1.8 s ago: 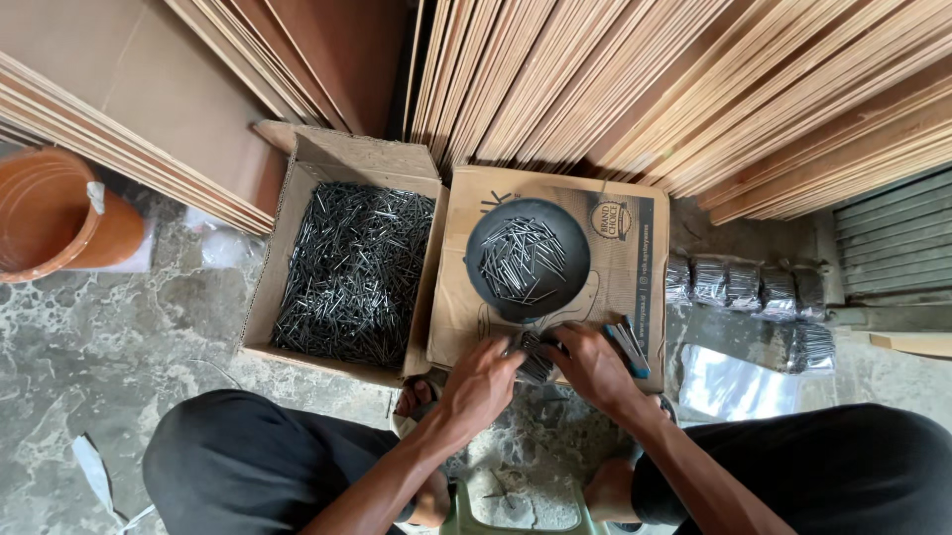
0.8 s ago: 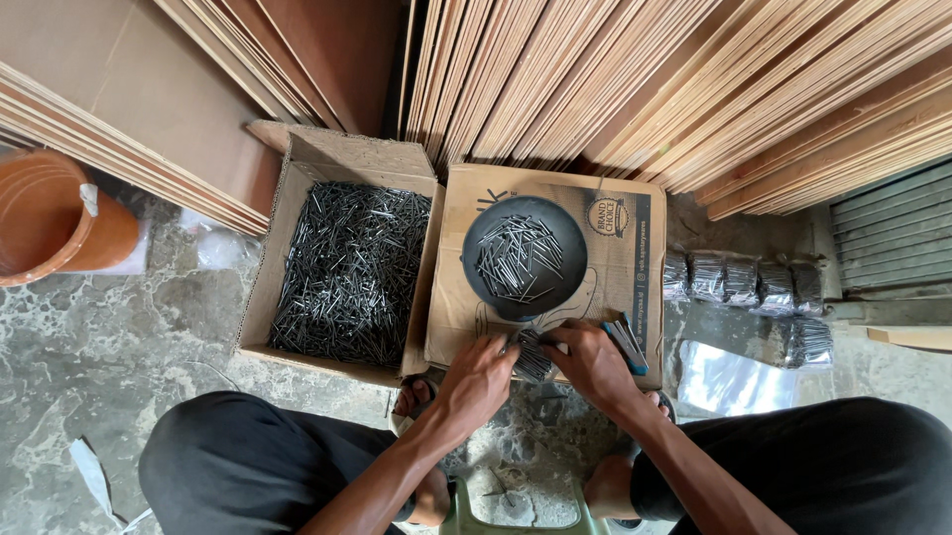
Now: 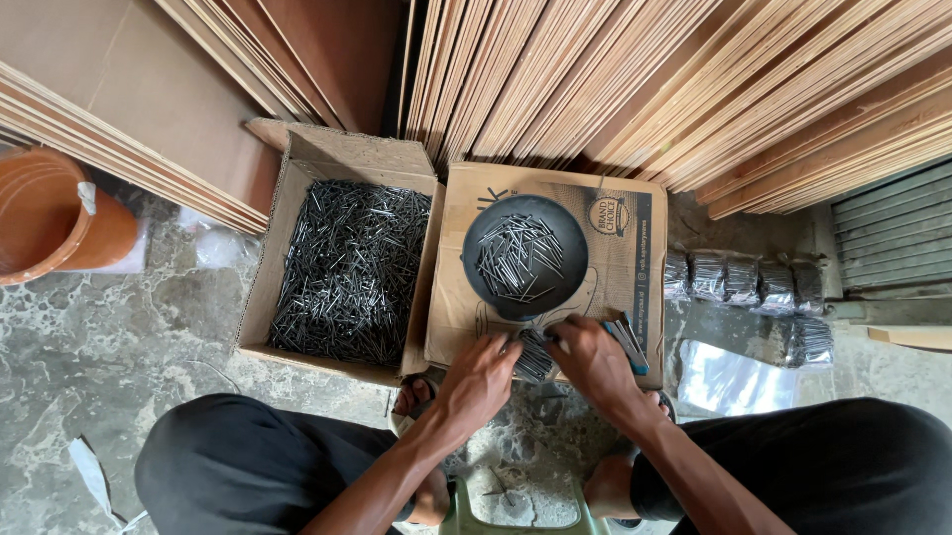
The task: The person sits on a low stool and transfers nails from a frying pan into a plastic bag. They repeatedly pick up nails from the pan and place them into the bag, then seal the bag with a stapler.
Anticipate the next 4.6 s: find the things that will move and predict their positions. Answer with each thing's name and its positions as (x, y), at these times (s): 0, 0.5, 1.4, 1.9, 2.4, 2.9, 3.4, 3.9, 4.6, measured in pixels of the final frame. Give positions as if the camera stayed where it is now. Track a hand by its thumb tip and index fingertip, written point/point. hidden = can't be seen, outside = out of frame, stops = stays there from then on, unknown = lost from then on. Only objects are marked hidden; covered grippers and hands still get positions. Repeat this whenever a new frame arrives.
right hand: (540, 348)/(545, 341) (507, 283)/(520, 270) (535, 343)/(538, 339) (539, 353)/(541, 347) (538, 357)/(544, 356) (540, 352)/(545, 352) (541, 352)/(545, 350) (551, 350)/(552, 350) (554, 353)/(554, 349)

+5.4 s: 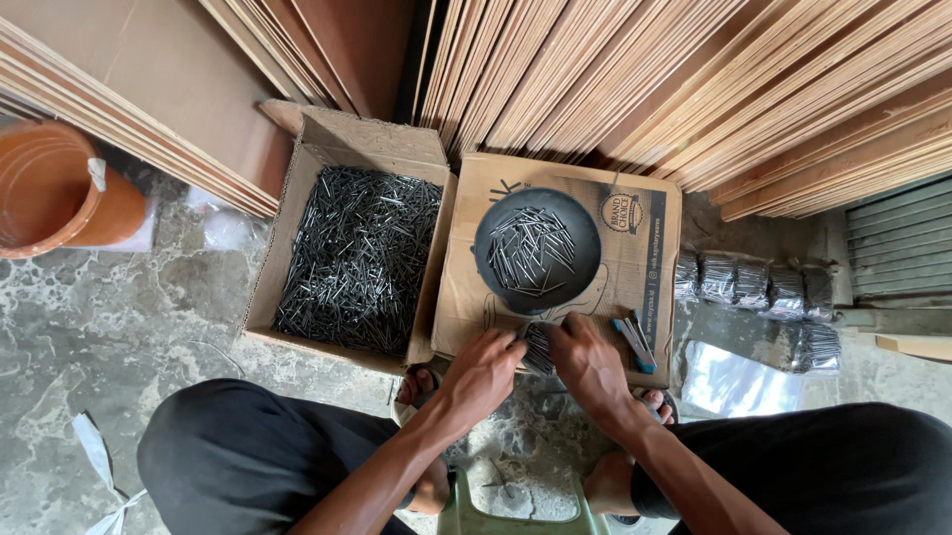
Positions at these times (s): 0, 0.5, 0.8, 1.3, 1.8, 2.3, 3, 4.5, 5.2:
right hand: (552, 342)/(549, 345) (532, 256)/(552, 245) (529, 264)/(549, 262) (550, 265)/(555, 260) (560, 265)/(564, 258) (567, 346)/(574, 347) (566, 355)/(573, 354) (568, 343)/(560, 334) (566, 342)/(558, 343)

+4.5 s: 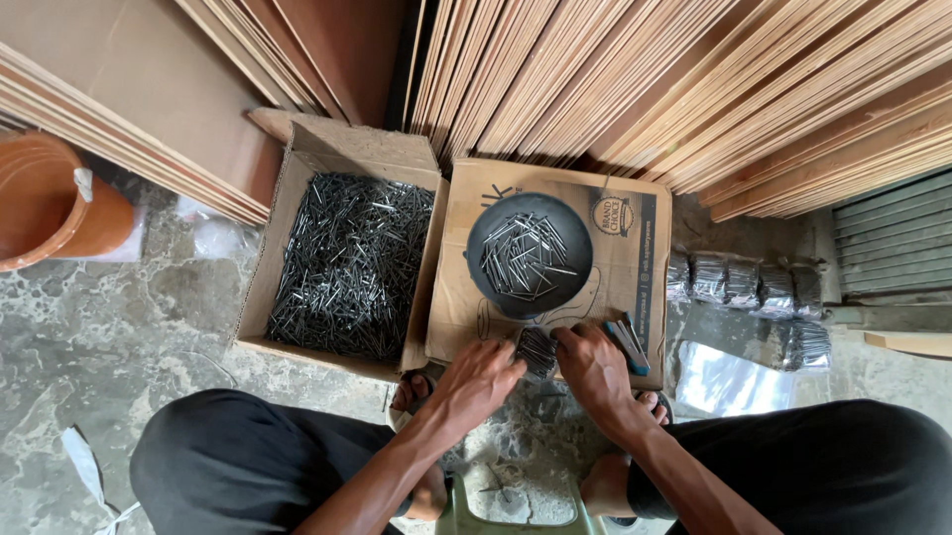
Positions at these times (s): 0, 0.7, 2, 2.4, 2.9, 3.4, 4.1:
right hand: (562, 347)/(554, 338) (559, 346)/(552, 348) (552, 248)/(557, 251) (546, 271)/(549, 272) (547, 354)/(552, 341) (548, 350)/(550, 341) (553, 358)/(550, 349)

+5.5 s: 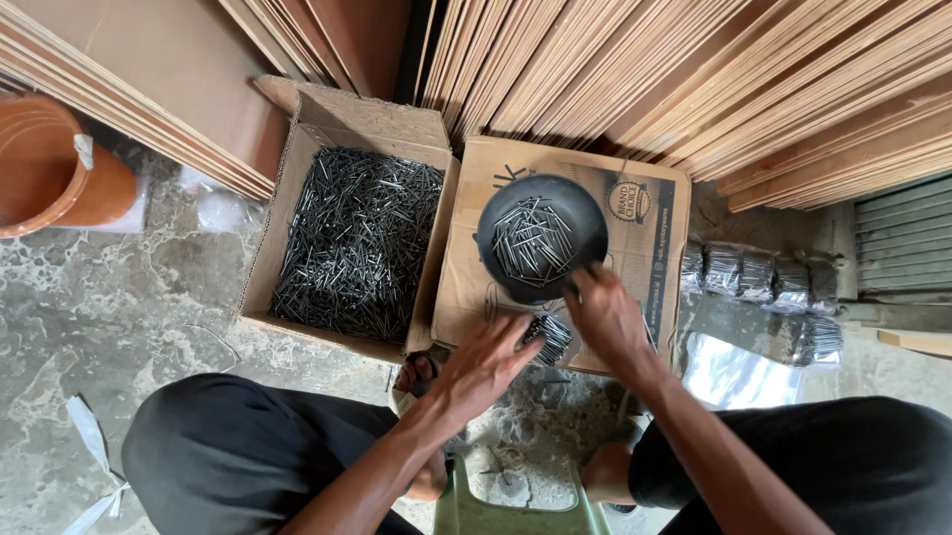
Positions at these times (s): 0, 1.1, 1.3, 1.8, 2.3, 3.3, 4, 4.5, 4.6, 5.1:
right hand: (561, 294)/(569, 288) (543, 251)/(559, 244) (555, 261)/(567, 252) (542, 340)/(557, 331) (560, 273)/(569, 253) (547, 252)/(564, 245) (555, 337)/(562, 331) (554, 343)/(561, 333) (554, 346)/(561, 335) (527, 264)/(549, 251)

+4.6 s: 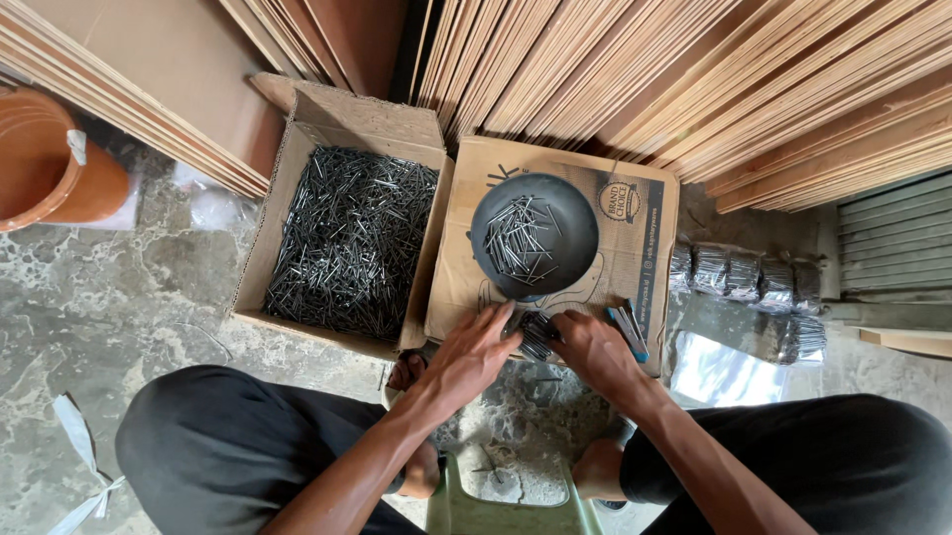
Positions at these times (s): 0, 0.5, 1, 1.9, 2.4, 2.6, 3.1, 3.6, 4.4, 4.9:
small bunch of nails: hidden hidden (542, 248) (569, 280) (565, 342) (571, 333) (548, 329) hidden hidden hidden
left hand: (498, 352)/(509, 349) (506, 350)/(520, 347) (501, 353)/(521, 345) (499, 356)/(508, 355) (503, 345)/(512, 343) (504, 348)/(511, 349) (511, 349)/(514, 340) (509, 346)/(512, 338) stops
right hand: (544, 344)/(551, 333) (518, 264)/(540, 252) (526, 259)/(548, 254) (567, 303)/(566, 306) (558, 348)/(558, 345) (561, 336)/(561, 331) (536, 336)/(535, 326) (543, 344)/(543, 339) (545, 325)/(546, 322) (536, 345)/(540, 336)

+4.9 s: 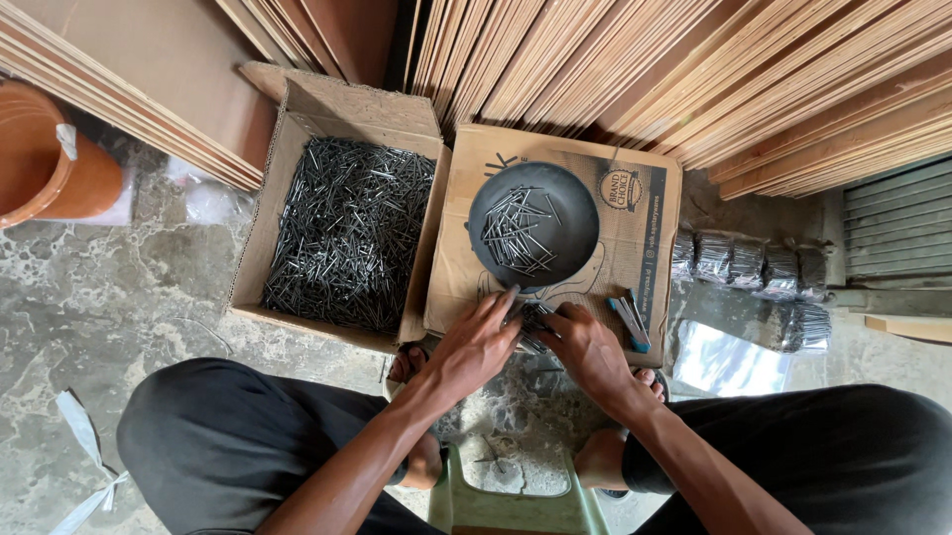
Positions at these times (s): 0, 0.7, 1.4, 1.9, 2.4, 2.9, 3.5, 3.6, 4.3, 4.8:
small bunch of nails: hidden hidden hidden hidden hidden hidden (550, 239) (555, 233) (553, 323) (556, 314)
left hand: (512, 336)/(517, 325) (513, 337)/(518, 321) (533, 337)/(527, 316) (541, 333)/(537, 304) (528, 338)/(528, 315) (512, 348)/(523, 326) (507, 352)/(524, 334) (506, 354)/(524, 338) (500, 348)/(514, 333) (502, 349)/(518, 328)
right hand: (536, 337)/(540, 327) (550, 339)/(551, 329) (566, 297)/(547, 321) (561, 285)/(546, 310) (564, 294)/(569, 290) (520, 268)/(538, 254) (537, 247)/(554, 242) (540, 245)/(552, 240) (537, 337)/(549, 317) (542, 322)/(558, 304)

